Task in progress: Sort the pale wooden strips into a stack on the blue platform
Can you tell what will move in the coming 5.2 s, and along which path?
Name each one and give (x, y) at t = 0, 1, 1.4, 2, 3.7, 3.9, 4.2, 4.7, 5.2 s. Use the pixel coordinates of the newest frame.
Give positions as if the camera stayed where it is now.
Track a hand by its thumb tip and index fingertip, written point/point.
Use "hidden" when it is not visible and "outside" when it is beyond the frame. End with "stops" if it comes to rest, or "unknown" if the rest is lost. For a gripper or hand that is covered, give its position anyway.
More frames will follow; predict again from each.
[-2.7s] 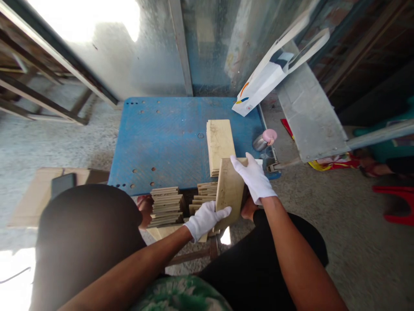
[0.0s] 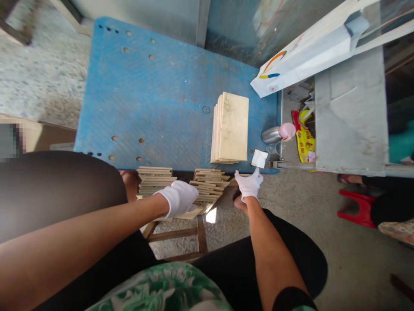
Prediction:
pale wooden strip: (228, 190) (230, 183) (229, 180) stops
pale wooden strip: (235, 127) (235, 127) (235, 127) (233, 125) (222, 171) (230, 172) (231, 181) (241, 195) (256, 202)
left hand: (194, 206)/(190, 195) (199, 207)/(195, 198) (197, 204)/(196, 200) (199, 207)/(198, 199) (220, 171)/(222, 172) (222, 179)/(224, 180) (222, 189)/(226, 189) (224, 208)/(226, 205) (199, 214)/(199, 209)

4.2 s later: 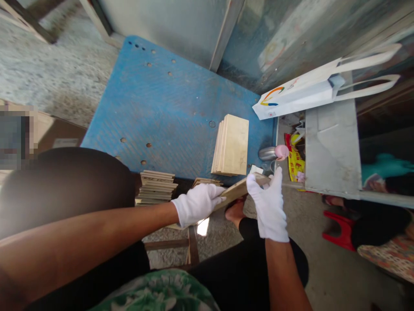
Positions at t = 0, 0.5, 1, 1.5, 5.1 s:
pale wooden strip: (234, 192) (242, 206) (254, 215) (237, 202) hidden
pale wooden strip: (236, 145) (236, 145) (236, 145) (236, 145) (227, 192)
left hand: (225, 199)/(227, 200) (225, 218)/(226, 215) (199, 223)/(199, 218) (192, 217)/(194, 215) (225, 187)/(225, 182)
right hand: (249, 176)/(279, 168) (253, 192)/(277, 188) (265, 205)/(303, 207) (242, 191)/(267, 188) (244, 207)/(252, 195)

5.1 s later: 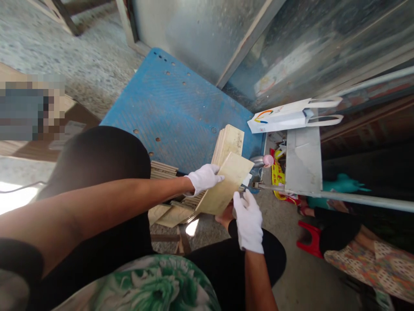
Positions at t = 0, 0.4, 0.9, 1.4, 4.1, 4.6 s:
pale wooden strip: (225, 184) (234, 200) (238, 213) (238, 218) (223, 192) hidden
pale wooden strip: (233, 143) (233, 143) (233, 143) (233, 143) (235, 149) (226, 183)
left hand: (225, 179)/(223, 177) (228, 201)/(226, 198) (226, 222)/(230, 217) (196, 233)/(195, 227) (216, 193)/(213, 194) (224, 176)/(225, 177)
right hand: (240, 194)/(245, 188) (256, 199)/(273, 192) (237, 205)/(271, 207) (244, 211)/(274, 212) (219, 170)/(242, 163) (211, 209)/(238, 197)

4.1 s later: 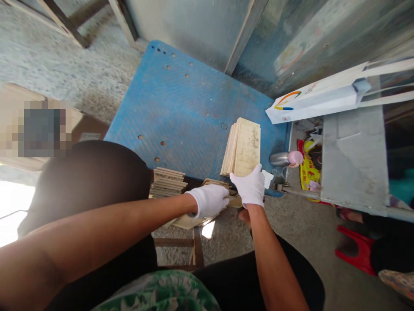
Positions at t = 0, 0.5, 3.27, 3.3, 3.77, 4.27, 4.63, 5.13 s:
pale wooden strip: (248, 149) (237, 194) (245, 199) (245, 198) (237, 201) stops
pale wooden strip: hidden (247, 146) (247, 146) (247, 146) (247, 146) (245, 145) (248, 150) (235, 190)
left hand: (227, 203)/(224, 203) (236, 182)/(238, 183) unknown
right hand: (231, 174)/(259, 164) (221, 223)/(255, 208) (246, 190)/(270, 192) (248, 189)/(272, 192) (237, 170)/(265, 168) (228, 166)/(256, 160) (233, 175)/(259, 168) (220, 218)/(252, 206)

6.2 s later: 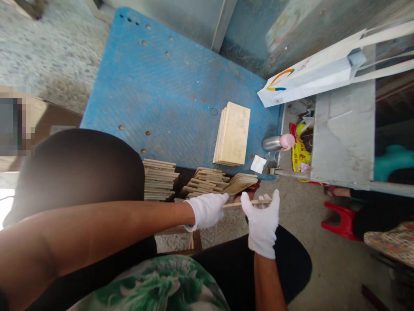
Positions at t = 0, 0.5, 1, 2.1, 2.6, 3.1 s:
pale wooden strip: (239, 204) (239, 194) (238, 183) (228, 189) (228, 189) hidden
pale wooden strip: (236, 134) (236, 134) (236, 134) (234, 131) (234, 131) (230, 163)
left hand: (221, 214)/(227, 204) (205, 226)/(205, 217) (199, 214)/(204, 208) unknown
right hand: (244, 193)/(275, 191) (241, 186)/(270, 182) (236, 181)/(260, 178) (218, 153)/(246, 147) (220, 154)/(245, 147) (219, 191)/(248, 177)

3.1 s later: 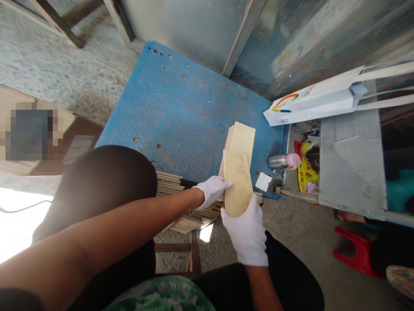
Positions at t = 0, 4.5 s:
pale wooden strip: (237, 181) (235, 208)
left hand: (232, 185)/(236, 186) (198, 228)/(204, 221)
right hand: (225, 208)/(254, 196) (224, 168)/(253, 164)

